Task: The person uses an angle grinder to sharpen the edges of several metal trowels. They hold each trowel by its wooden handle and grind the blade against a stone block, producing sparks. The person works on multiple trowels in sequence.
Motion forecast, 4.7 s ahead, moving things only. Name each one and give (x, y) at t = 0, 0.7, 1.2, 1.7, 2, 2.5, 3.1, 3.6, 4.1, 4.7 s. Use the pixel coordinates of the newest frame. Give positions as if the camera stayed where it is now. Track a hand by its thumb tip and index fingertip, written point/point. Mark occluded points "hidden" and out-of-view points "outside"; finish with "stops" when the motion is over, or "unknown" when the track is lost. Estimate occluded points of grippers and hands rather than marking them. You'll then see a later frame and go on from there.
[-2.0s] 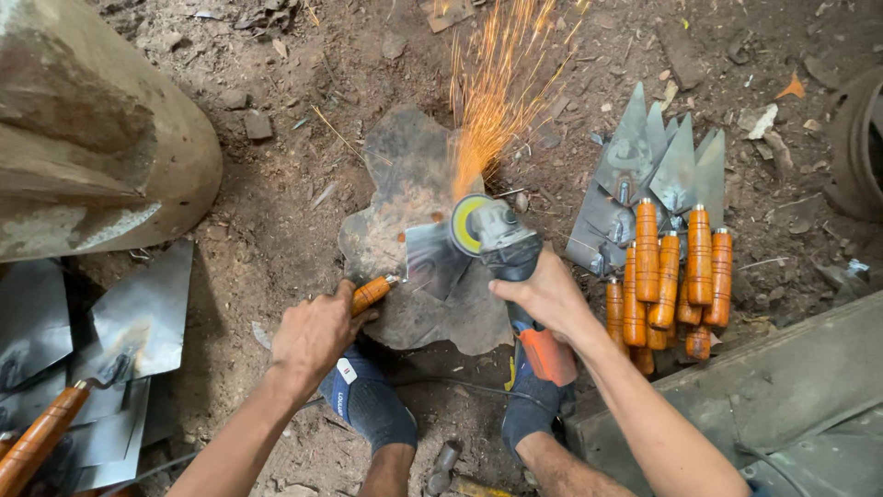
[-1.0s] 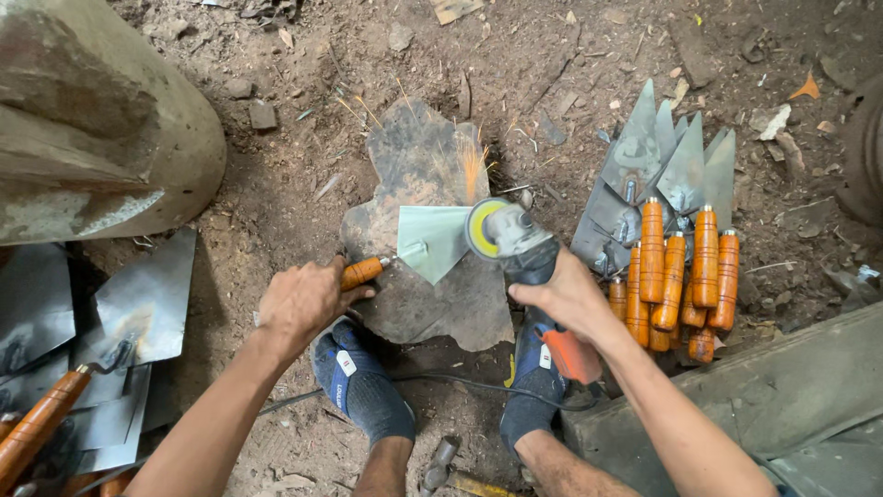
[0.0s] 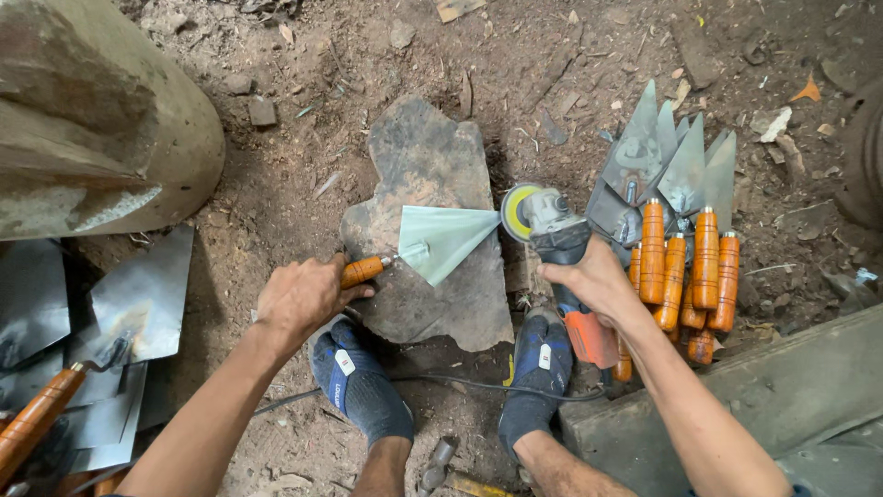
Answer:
angle grinder with yellow disc: (563, 258) (521, 293) (542, 267) (511, 283) (508, 284) (502, 289) (530, 268) (479, 299) (553, 259) (523, 268)
right hand: (540, 272)/(545, 249) (497, 321)/(505, 287) (525, 290)/(532, 262) (495, 312)/(504, 276) (490, 312)/(501, 280) (483, 319)/(494, 288) (511, 291)/(520, 261) (464, 327)/(478, 281) (528, 281)/(536, 263) (498, 298)/(512, 267)

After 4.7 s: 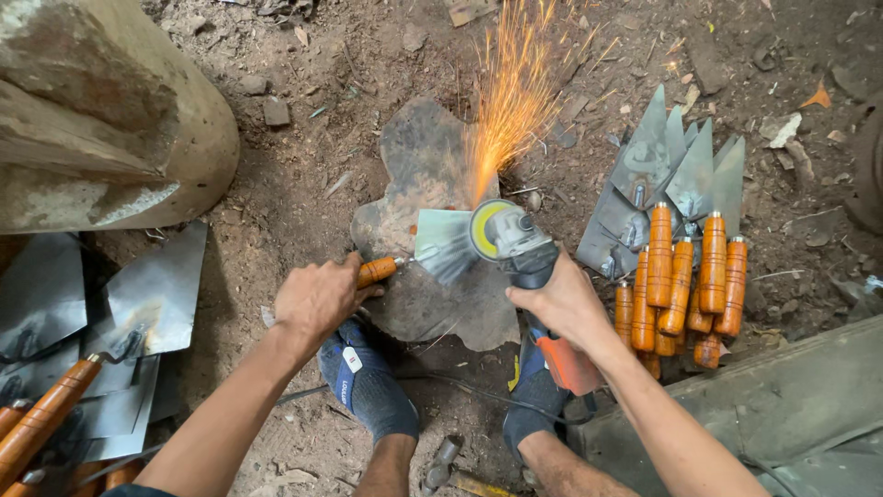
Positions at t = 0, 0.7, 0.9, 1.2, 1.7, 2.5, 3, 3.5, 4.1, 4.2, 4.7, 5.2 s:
angle grinder with yellow disc: (533, 269) (558, 263) (572, 258) (516, 279) (492, 288) (567, 259) (509, 265) (577, 277) (571, 294) (574, 292) (587, 295) (556, 324)
wooden-handled metal trowel: (407, 261) (409, 260) (405, 261) (406, 260) (403, 259) (409, 264) (404, 263) outside outside hidden hidden hidden
left hand: (380, 292)/(346, 270) (382, 291)/(351, 266) (379, 295)/(347, 268) (377, 291)/(347, 270) (378, 290)/(343, 272) (383, 294)/(349, 270) (381, 294)/(345, 271) (296, 367)/(285, 368) (309, 337)/(312, 334) (313, 335)/(317, 332) (333, 337)/(345, 340) (709, 255)/(743, 228)
right hand: (507, 298)/(522, 268) (539, 282)/(554, 255) (548, 275)/(561, 256) (499, 306)/(519, 270) (478, 311)/(498, 272) (544, 278)/(556, 255) (495, 291)/(507, 272) (557, 285)/(562, 274) (550, 306)/(553, 295) (551, 305)/(554, 293) (566, 310)/(566, 303) (544, 332)/(565, 296)

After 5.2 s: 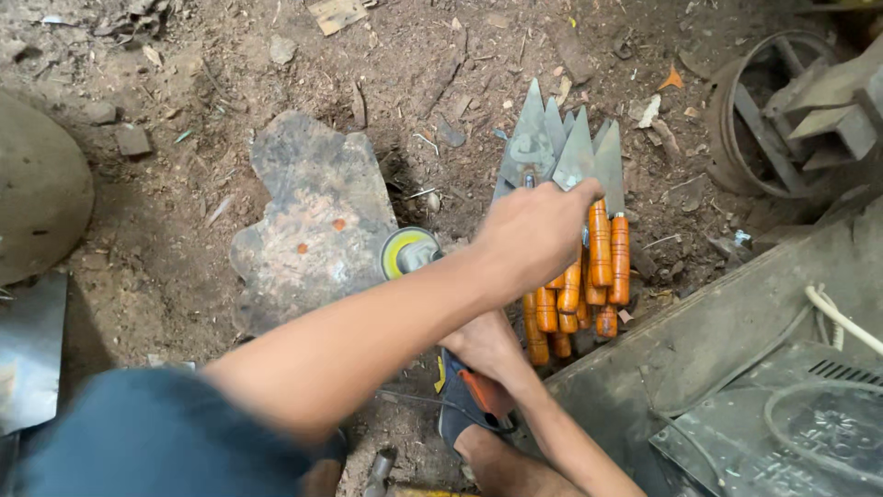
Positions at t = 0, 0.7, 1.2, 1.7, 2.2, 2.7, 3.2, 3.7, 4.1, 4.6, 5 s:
angle grinder with yellow disc: (448, 311) (456, 311) (436, 302) (411, 307) (399, 288) (430, 269) (542, 260) (643, 269) (629, 262) (441, 287) (400, 312)
wooden-handled metal trowel: (538, 186) (521, 78) (367, 280) (373, 282) (364, 282) (341, 278) (110, 482) outside outside stops
wooden-handled metal trowel: (536, 230) (536, 230) (536, 230) (536, 230) (536, 230) (536, 230) (536, 230) (536, 230) (509, 219) (350, 277) (349, 282)
left hand: (554, 225)/(579, 197) (514, 175)/(493, 116) (383, 332)/(363, 320) (388, 338)/(376, 324) (387, 340)/(377, 322) (342, 348)/(330, 333) (274, 355)/(256, 347) (506, 274)/(491, 266) (520, 239)/(498, 211) (372, 325)/(349, 313) (376, 326)/(368, 328)
right hand: (437, 320)/(453, 283) (439, 333)/(456, 293) (418, 324)/(451, 284) (398, 333)/(436, 281) (396, 315)/(431, 258) (412, 296)/(437, 248) (517, 273)/(521, 261) (635, 262)/(629, 244) (614, 265)/(608, 249) (421, 313)/(446, 271) (387, 334)/(427, 280)

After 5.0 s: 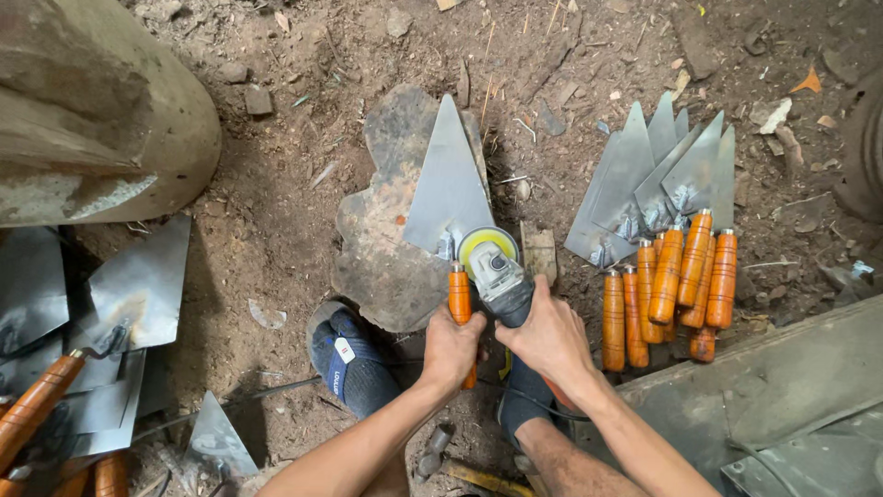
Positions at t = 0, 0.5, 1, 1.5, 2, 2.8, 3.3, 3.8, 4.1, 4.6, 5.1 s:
angle grinder with yellow disc: (512, 304) (502, 256) (520, 278) (514, 291) (522, 254) (487, 247) (495, 272) (489, 248) (503, 238) (501, 241) (507, 250)
wooden-handled metal trowel: (455, 265) (460, 263) (459, 258) (459, 261) (438, 257) (439, 230) stops
left hand: (483, 314)/(473, 314) (484, 319)/(473, 315) (485, 315)/(475, 308) (485, 318)/(475, 309) (421, 314)/(409, 298) (391, 198)/(384, 202) (394, 197)/(387, 203) (393, 196)/(385, 199) (391, 197)/(386, 203) (390, 202)/(386, 211) (379, 216)/(382, 222)
right hand: (498, 324)/(542, 275) (495, 284)/(535, 238) (503, 307)/(545, 264) (499, 317)/(537, 278) (506, 279)/(544, 243) (487, 275)/(513, 223) (491, 299)/(520, 243) (491, 279)/(518, 227) (494, 267)/(530, 217) (492, 267)/(528, 219) (503, 276)/(537, 224)

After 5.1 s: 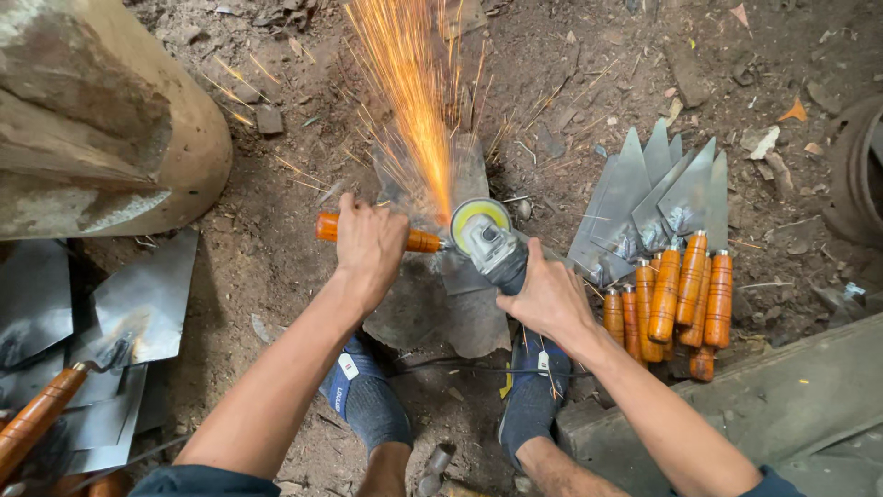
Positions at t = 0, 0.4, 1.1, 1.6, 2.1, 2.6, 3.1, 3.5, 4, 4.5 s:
angle grinder with yellow disc: (508, 268) (531, 283) (533, 277) (533, 275) (476, 294) (540, 266) (501, 281) (571, 259) (464, 291) (564, 259)
wooden-handled metal trowel: (446, 244) (421, 285) (419, 305) stops
left hand: (385, 235)/(388, 240) (378, 344)/(376, 324) (372, 366)/(372, 328) (371, 368)/(369, 332) (369, 369)/(368, 335) (366, 370)/(366, 334) (371, 372)/(369, 340) stops
right hand: (504, 293)/(537, 243) (512, 301)/(543, 266) (519, 297)/(555, 257) (519, 294)/(551, 265) (473, 323)/(501, 276) (519, 287)/(553, 261) (486, 306)/(515, 265) (543, 273)/(579, 250) (458, 318)/(487, 271) (536, 272)/(574, 246)

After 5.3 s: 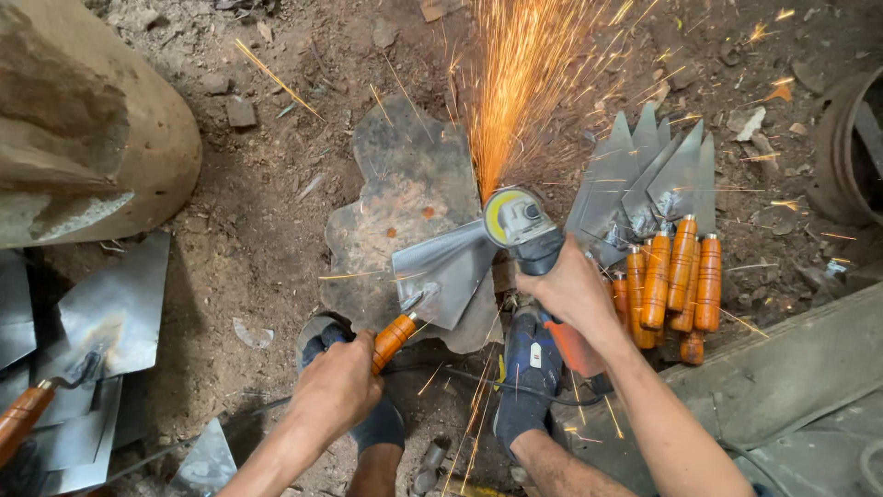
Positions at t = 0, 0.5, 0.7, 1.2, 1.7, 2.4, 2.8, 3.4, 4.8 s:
angle grinder with yellow disc: (541, 255) (580, 258) (569, 260) (476, 338) (540, 284) (467, 337) (559, 265) (507, 309) (460, 328)
wooden-handled metal trowel: (414, 313) (385, 278) (376, 270) (375, 266) (377, 268) (381, 270) (383, 272) stops
left hand: (370, 382)/(366, 346) (307, 311)/(310, 296) (296, 293)/(297, 286) (296, 284)/(301, 268) (298, 287)/(302, 274) (303, 290)/(308, 275) (306, 292)/(314, 274) (298, 291)/(305, 280) (310, 306)/(314, 291)
right hand: (521, 277)/(547, 249) (557, 274)/(573, 250) (547, 279)/(571, 249) (474, 368)/(496, 312) (523, 307)/(551, 271) (468, 366)/(494, 304) (534, 287)/(565, 252) (496, 334)/(520, 296) (458, 356)/(491, 294)

